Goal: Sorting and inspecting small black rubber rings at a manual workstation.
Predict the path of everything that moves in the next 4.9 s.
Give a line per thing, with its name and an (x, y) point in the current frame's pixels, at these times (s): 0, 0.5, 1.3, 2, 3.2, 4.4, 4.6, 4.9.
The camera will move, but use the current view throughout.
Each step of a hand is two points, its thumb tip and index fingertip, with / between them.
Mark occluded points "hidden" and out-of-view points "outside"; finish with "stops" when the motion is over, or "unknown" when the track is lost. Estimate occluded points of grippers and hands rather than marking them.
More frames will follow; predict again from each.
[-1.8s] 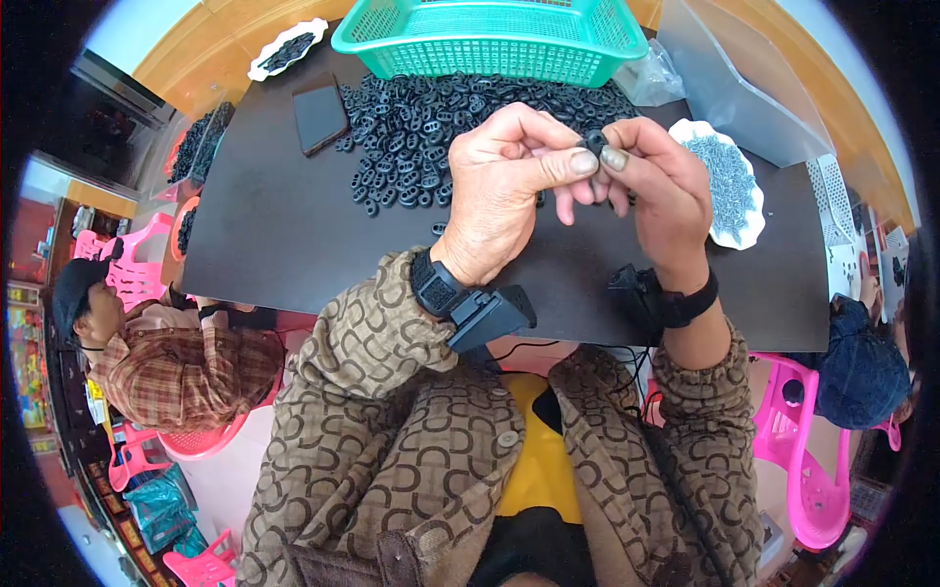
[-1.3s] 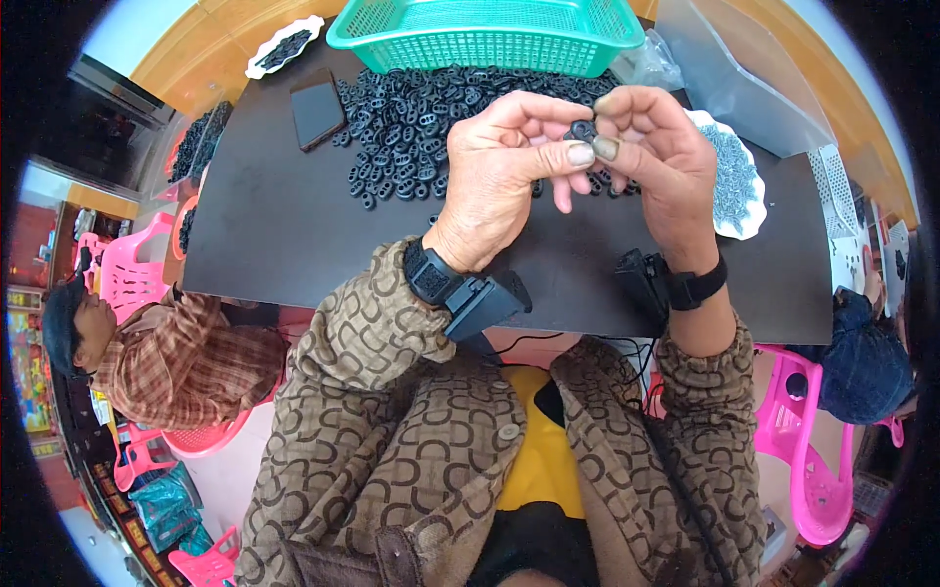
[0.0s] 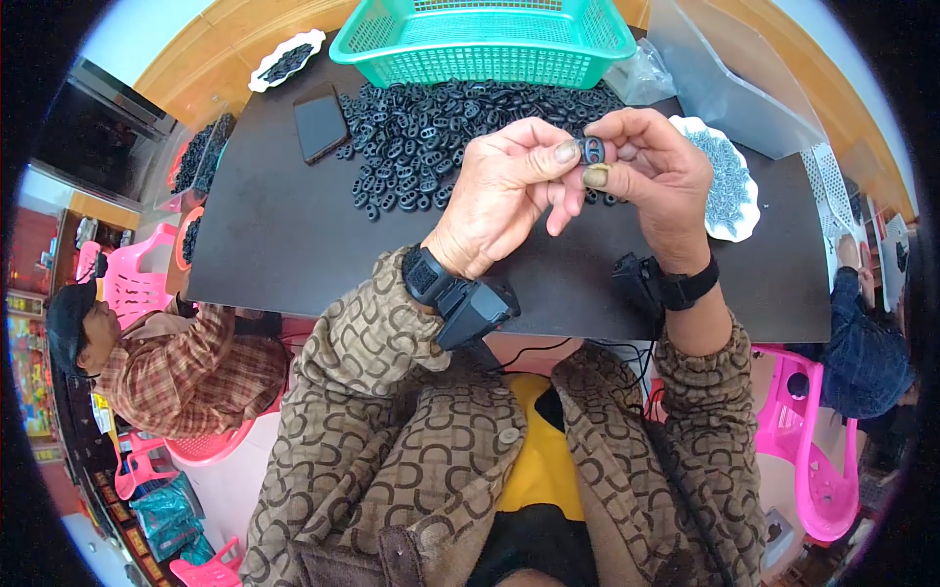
black oval two-hole ring: (592, 151) (579, 154) (584, 165) (575, 137) (548, 225) stops
small black insert with spring: hidden hidden hidden hidden (543, 138) (564, 154) (563, 143) (565, 145)
left hand: (559, 156)/(567, 165) (544, 157)/(547, 167) (554, 174)/(561, 185) (552, 153)/(556, 157) (529, 153)/(536, 159) (550, 168)/(555, 177) (550, 160)/(554, 168) (552, 159)/(557, 173)
right hand: (583, 191)/(584, 143) (568, 188)/(573, 147) (574, 204)/(573, 163) (582, 159)/(571, 150) (576, 211)/(578, 208) (573, 163)/(573, 167) (570, 159)/(566, 162) (577, 154)/(577, 157)

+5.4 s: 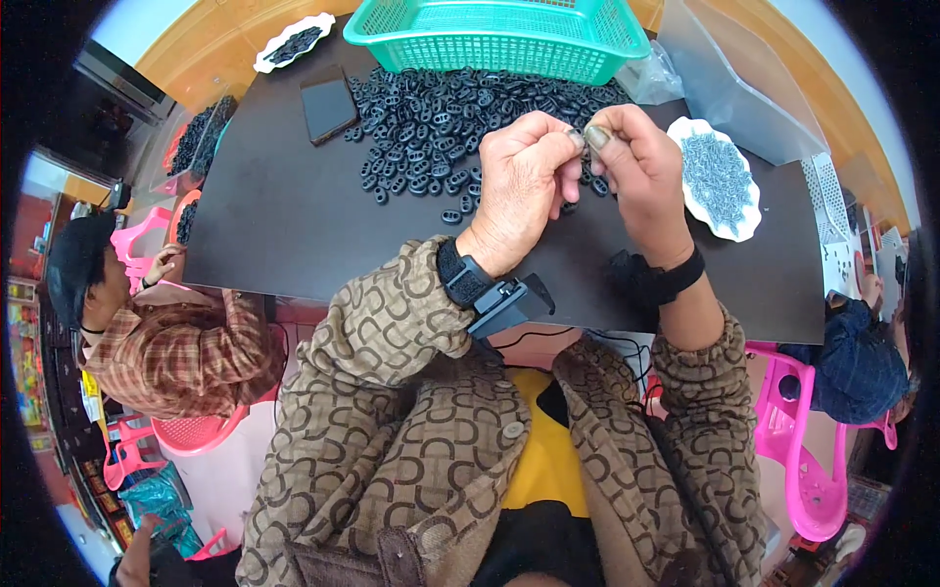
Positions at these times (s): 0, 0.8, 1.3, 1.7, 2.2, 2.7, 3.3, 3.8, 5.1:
black oval two-hole ring: (568, 208) (568, 208) (568, 208) (563, 211) (564, 209) (600, 160) (604, 138) (598, 134) (646, 146)
small black insert with spring: (579, 136) (579, 140) (554, 136) (547, 124) (551, 126) (570, 131) (585, 140) hidden hidden
left hand: (568, 150)/(575, 166) (568, 155)/(575, 170) (542, 142)/(550, 164) (531, 136)/(541, 157) (535, 140)/(546, 160) (551, 145)/(563, 164) (574, 154)/(580, 172) (575, 154)/(578, 171) (640, 182)/(642, 145)
right hand: (591, 148)/(589, 149) (594, 147)/(587, 147) (575, 207)/(580, 197) (575, 223)/(572, 205) (574, 228)/(566, 214) (601, 178)/(596, 169) (612, 151)/(590, 136) (606, 151)/(592, 135) (652, 155)/(633, 175)

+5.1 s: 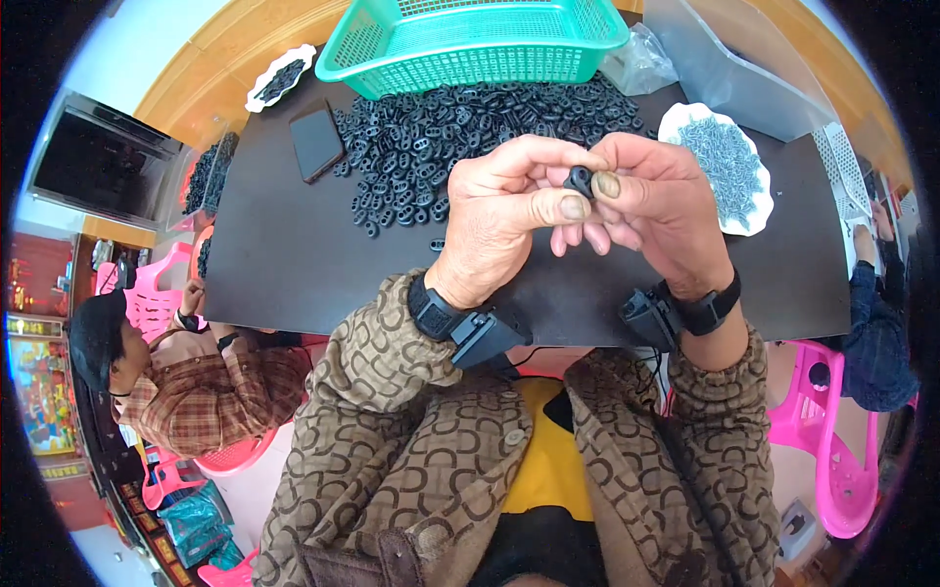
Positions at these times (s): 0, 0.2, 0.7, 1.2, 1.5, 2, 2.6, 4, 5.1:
black oval two-hole ring: hidden hidden (659, 209) (653, 213) (621, 214) (579, 217) stops
left hand: (579, 220)/(586, 173) (578, 207)/(581, 169) (483, 161)/(488, 144) (423, 161)/(422, 163) (440, 171)/(439, 176) (453, 183)/(451, 186) (425, 171)/(426, 175) (479, 213)/(471, 201) (442, 290)/(423, 279)
right hand: (591, 187)/(579, 207) (591, 178)/(577, 201) (755, 115)/(745, 119) (656, 203)/(649, 197) (600, 208)/(596, 196) (591, 212)/(585, 199) (586, 212)/(585, 207) (580, 214)/(578, 205) (528, 210)/(517, 197)

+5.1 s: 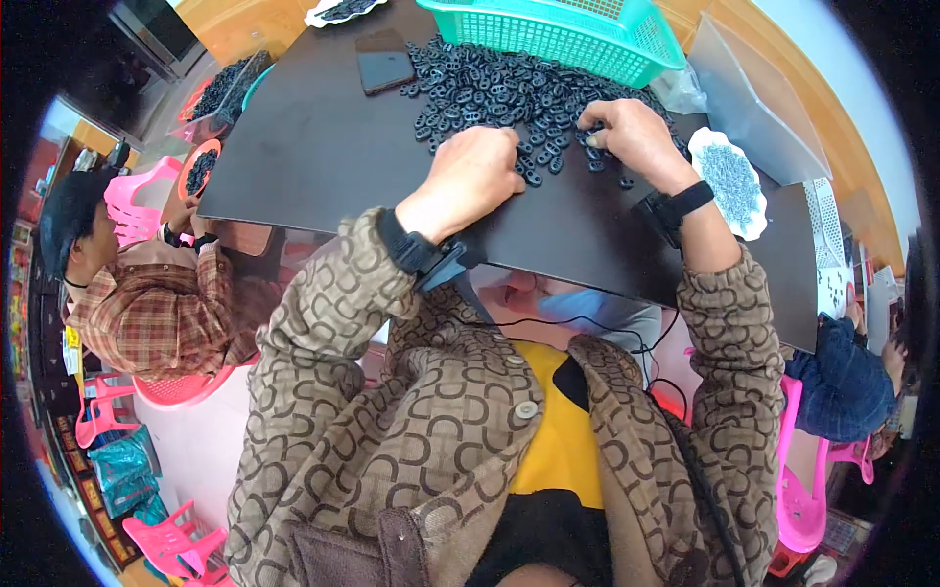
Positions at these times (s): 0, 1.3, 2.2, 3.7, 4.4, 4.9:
small black insert: hidden hidden (683, 189) hidden (674, 148) (670, 113)
tiny metal spring: hidden hidden hidden hidden (756, 191) (675, 103)
left hand: (513, 195)/(496, 180) (530, 124)/(515, 122) (671, 180)/(671, 191) (648, 151)/(652, 151) (663, 153)/(667, 152) (662, 118)/(667, 114)
right hand: (598, 151)/(589, 141) (576, 146)/(578, 139) (695, 200)/(698, 191) (751, 195)/(748, 191) (751, 188)/(746, 182) (681, 114)/(669, 96)

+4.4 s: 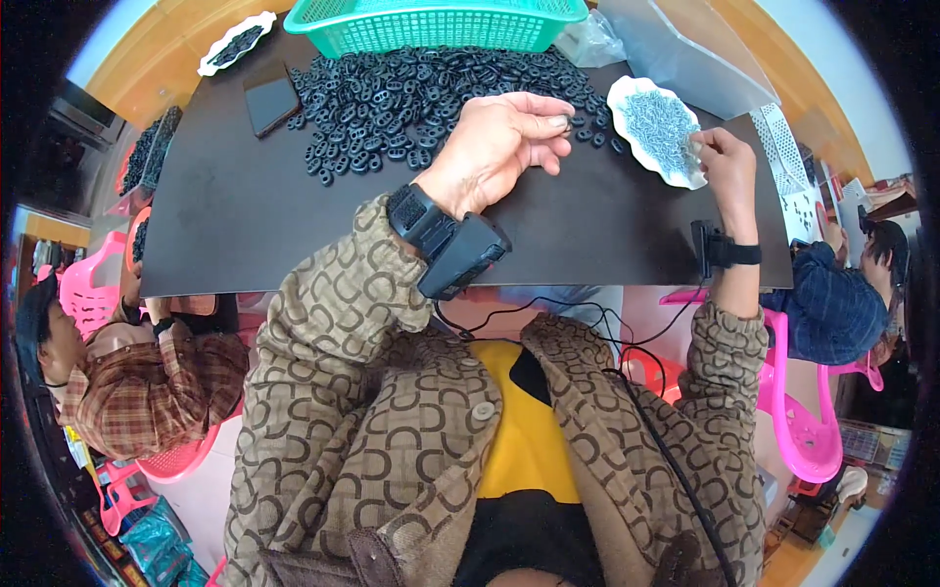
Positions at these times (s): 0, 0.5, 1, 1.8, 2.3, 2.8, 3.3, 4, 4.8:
black oval two-hole ring: (618, 145) (618, 145) (618, 145) (618, 145) (618, 145) (618, 145) (618, 145) (618, 145) (536, 156)
small black insert: (570, 123) (548, 87) (539, 77) (528, 68) (522, 67) (518, 73) (512, 76) (515, 75) (491, 76)
tiny metal spring: (690, 147) (556, 70) (540, 71) (540, 70) (527, 67) (517, 69) (512, 71) (515, 71) hidden
left hand: (555, 134)/(563, 130) (537, 96)/(546, 88) (522, 88)/(530, 80) (514, 83)/(516, 75) (510, 79)/(512, 74) (498, 80)/(500, 79) (497, 84)/(503, 87) (499, 89)/(508, 95) (471, 82)/(481, 90)
right hand: (684, 145)/(677, 138) (566, 83)/(548, 65) (549, 79)/(539, 79) (548, 80)/(541, 80) (535, 81)/(535, 82) (526, 82)/(518, 83) (528, 85)/(520, 88) (523, 90)/(512, 76) (539, 169)/(533, 157)

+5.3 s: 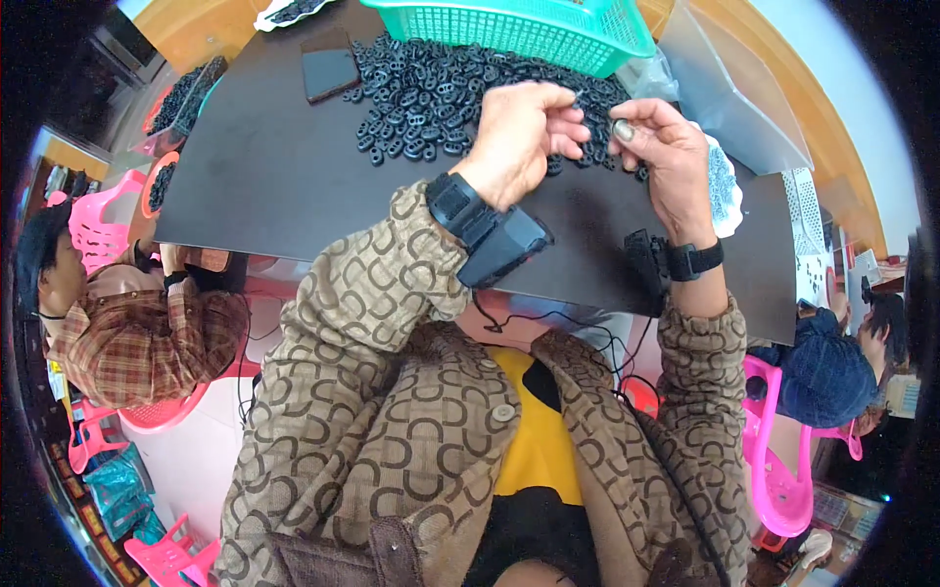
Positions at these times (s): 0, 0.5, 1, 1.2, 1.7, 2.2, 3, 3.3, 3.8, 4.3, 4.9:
black oval two-hole ring: (613, 128) (541, 120) (545, 126) (550, 132) (549, 134) (595, 101) (614, 92) (615, 86) (661, 90) (673, 85) (676, 81)
small black insert: (577, 98) (560, 64) (568, 65) (577, 73) (568, 71) (591, 73) (607, 98) hidden hidden hidden hidden
left hand: (560, 105)/(567, 116) (541, 77)/(559, 82) (542, 78)/(573, 82) (556, 82)/(589, 87) (546, 79)/(571, 87) (564, 73)/(580, 83) (590, 99)/(590, 110) (599, 96)/(596, 104) (644, 103)/(644, 88) (656, 104)/(657, 87) (662, 94)/(656, 84)
right hand: (615, 141)/(607, 125) (556, 138)/(551, 126) (571, 140)/(565, 121) (563, 145)/(554, 126) (555, 149)/(548, 142) (602, 121)/(592, 97) (621, 110)/(609, 91) (625, 107)/(612, 87) (673, 109)/(658, 89) (689, 108)/(678, 86) (680, 107)/(670, 82)

